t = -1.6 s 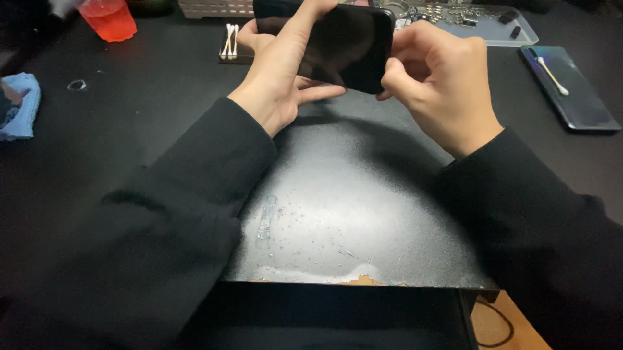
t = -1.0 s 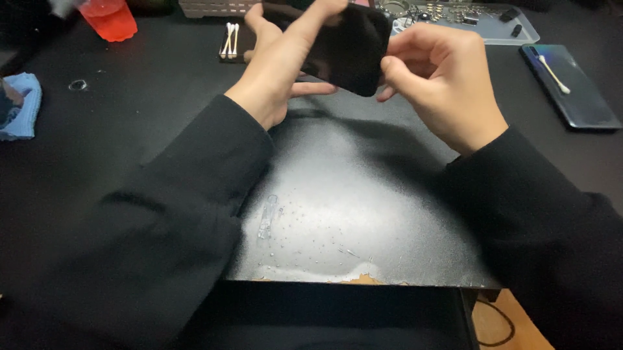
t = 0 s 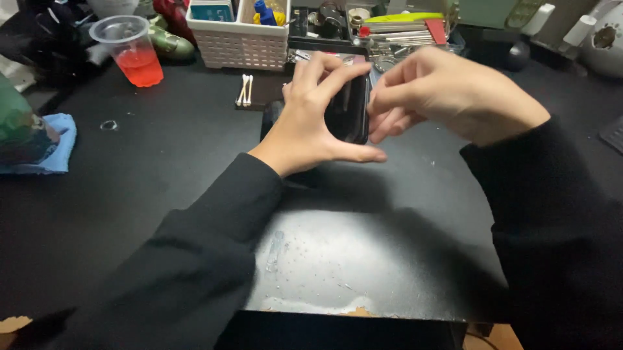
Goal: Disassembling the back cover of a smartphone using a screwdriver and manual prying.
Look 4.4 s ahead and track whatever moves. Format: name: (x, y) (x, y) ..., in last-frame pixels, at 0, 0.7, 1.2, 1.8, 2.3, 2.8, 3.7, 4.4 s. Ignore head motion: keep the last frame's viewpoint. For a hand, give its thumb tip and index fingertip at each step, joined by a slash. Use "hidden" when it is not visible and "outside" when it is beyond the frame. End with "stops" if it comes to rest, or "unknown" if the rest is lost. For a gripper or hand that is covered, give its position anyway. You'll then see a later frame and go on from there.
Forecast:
black smartphone: (336, 109) (314, 98) (355, 121) (354, 132) (360, 129) (363, 112) (361, 88) (367, 85)
left hand: (382, 162)/(369, 70) (364, 83)/(336, 49) (374, 94)/(361, 42) (368, 92)/(375, 63) (366, 107)/(370, 89) (367, 100)/(367, 83) (363, 84)/(365, 71) (370, 70)/(374, 62)
right hand: (369, 108)/(368, 124) (348, 37)/(351, 45) unknown

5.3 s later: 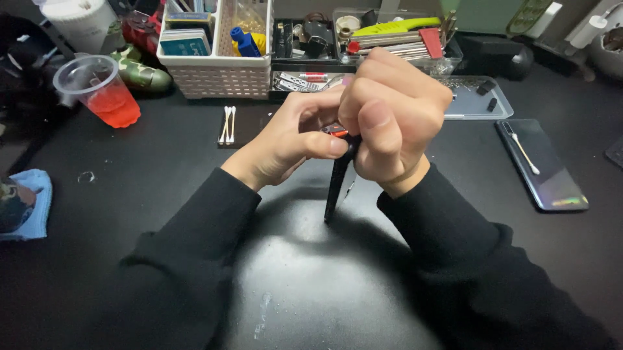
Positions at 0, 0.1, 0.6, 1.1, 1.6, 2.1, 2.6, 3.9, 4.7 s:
black smartphone: (341, 171) (341, 171) (338, 170) (338, 165) (351, 140) (334, 67) (332, 63) (342, 127) (353, 121)
left hand: (346, 147)/(355, 131) (346, 146)/(353, 132) (344, 147)/(359, 127) (338, 143)/(367, 119) (352, 129)/(353, 74) (366, 95)/(331, 24) (369, 95)/(328, 10) (322, 101)/(340, 85) (333, 115)/(325, 89)
right hand: (373, 102)/(360, 132) (375, 99)/(361, 131) (357, 96)/(357, 132) (355, 101)/(353, 126) (396, 11)/(370, 33) (363, 23)/(303, 51) (368, 15)/(300, 64) (357, 91)/(351, 86) (325, 125)/(364, 68)

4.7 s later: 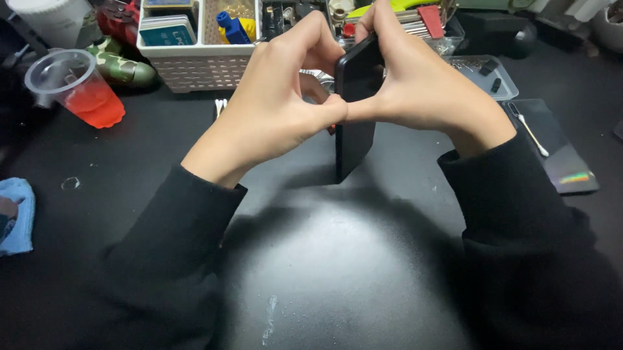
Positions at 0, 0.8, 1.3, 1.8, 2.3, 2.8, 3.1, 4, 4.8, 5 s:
black smartphone: (356, 109) (353, 82) (350, 91) (345, 89) (363, 57) (364, 58) (359, 68) (351, 86) (351, 95) (361, 94)
left hand: (334, 104)/(325, 74) (338, 91)/(359, 90) (327, 102)/(335, 113) (322, 100)/(303, 96) (332, 59)/(333, 56) (342, 60)/(333, 59) (334, 60)/(333, 67) (325, 89)/(339, 106) (330, 94)/(340, 110) (331, 73)/(346, 80)
right hand: (325, 115)/(365, 50) (336, 140)/(328, 22) (347, 144)/(323, 42) (353, 136)/(329, 44) (331, 80)/(363, 20) (344, 82)/(363, 22) (343, 100)/(353, 29) (346, 127)/(346, 54) (346, 143)/(329, 38) (329, 127)/(353, 39)

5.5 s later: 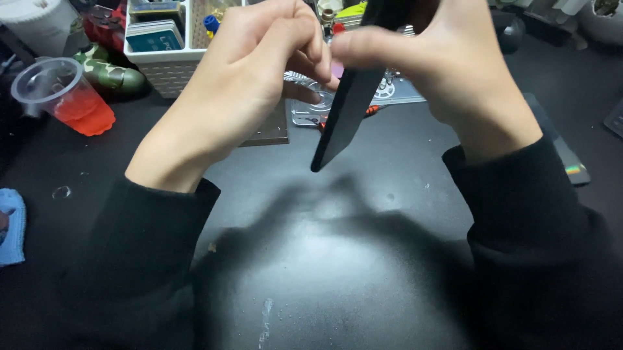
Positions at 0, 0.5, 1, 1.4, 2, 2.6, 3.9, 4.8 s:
black smartphone: (355, 83) (340, 50) (344, 49) (349, 48) (338, 52) (352, 48) (340, 95) (374, 159)
left hand: (311, 23)/(320, 72) (347, 88)/(349, 14) (298, 94)/(336, 35) (306, 89)/(345, 58) (310, 87)/(333, 31) (322, 83)/(358, 22) (348, 101)/(344, 77) (354, 143)/(353, 146)
right hand: (335, 43)/(359, 7) outside outside/(397, 15) outside/(386, 14) outside/(340, 40) (352, 24)/(338, 58) (328, 113)/(331, 26) (353, 83)/(344, 105)

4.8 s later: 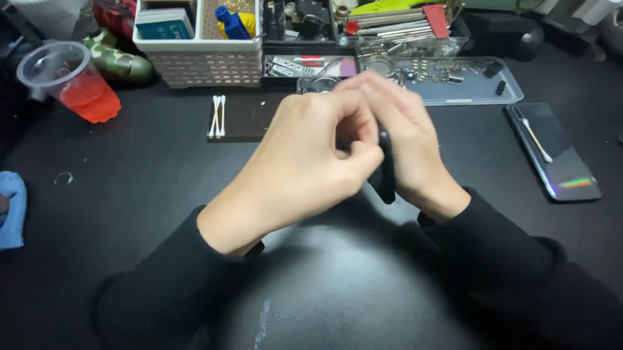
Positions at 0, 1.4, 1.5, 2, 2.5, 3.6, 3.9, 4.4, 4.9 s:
black smartphone: (384, 163) (351, 112) (352, 113) (347, 106) (344, 107) (344, 117) (343, 115) (376, 231) (376, 231)
left hand: (364, 146)/(364, 148) (339, 103)/(366, 98) (347, 108)/(376, 98) (349, 114)/(346, 116) (348, 111)/(343, 115) (336, 143)/(311, 127) (334, 150)/(346, 109) (349, 115)/(375, 107) (398, 294)/(434, 265)
right hand: (366, 83)/(355, 105) (336, 119)/(354, 2) (339, 119)/(355, 10) (339, 121)/(342, 46) (330, 123)/(339, 52) (323, 164)/(319, 69) (320, 165)/(318, 66) (339, 100)/(326, 65) (384, 97)/(360, 109)

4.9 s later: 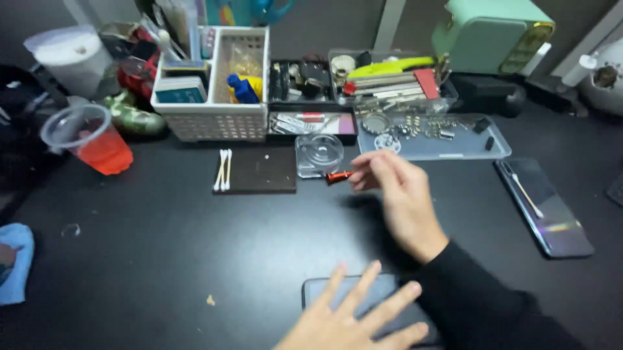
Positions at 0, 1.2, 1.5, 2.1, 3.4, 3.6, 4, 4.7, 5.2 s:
black smartphone: (365, 303) (297, 211) (293, 196) (286, 195) (317, 260) (319, 273) (319, 280) (315, 295) (299, 271)
left hand: outside/(425, 326) (288, 195)/(305, 160) (265, 172)/(325, 166) (261, 164)/(300, 175) (339, 244)/(338, 221) (350, 257)/(348, 223) (342, 260)/(353, 217) (339, 275)/(339, 219) (329, 256)/(305, 187)
right hand: (374, 159)/(352, 167) (305, 228)/(334, 181) (315, 213)/(331, 172) (337, 216)/(330, 174) (334, 220)/(328, 168) (336, 227)/(326, 176) (336, 239)/(320, 202) (338, 273)/(329, 187) (353, 226)/(327, 180)

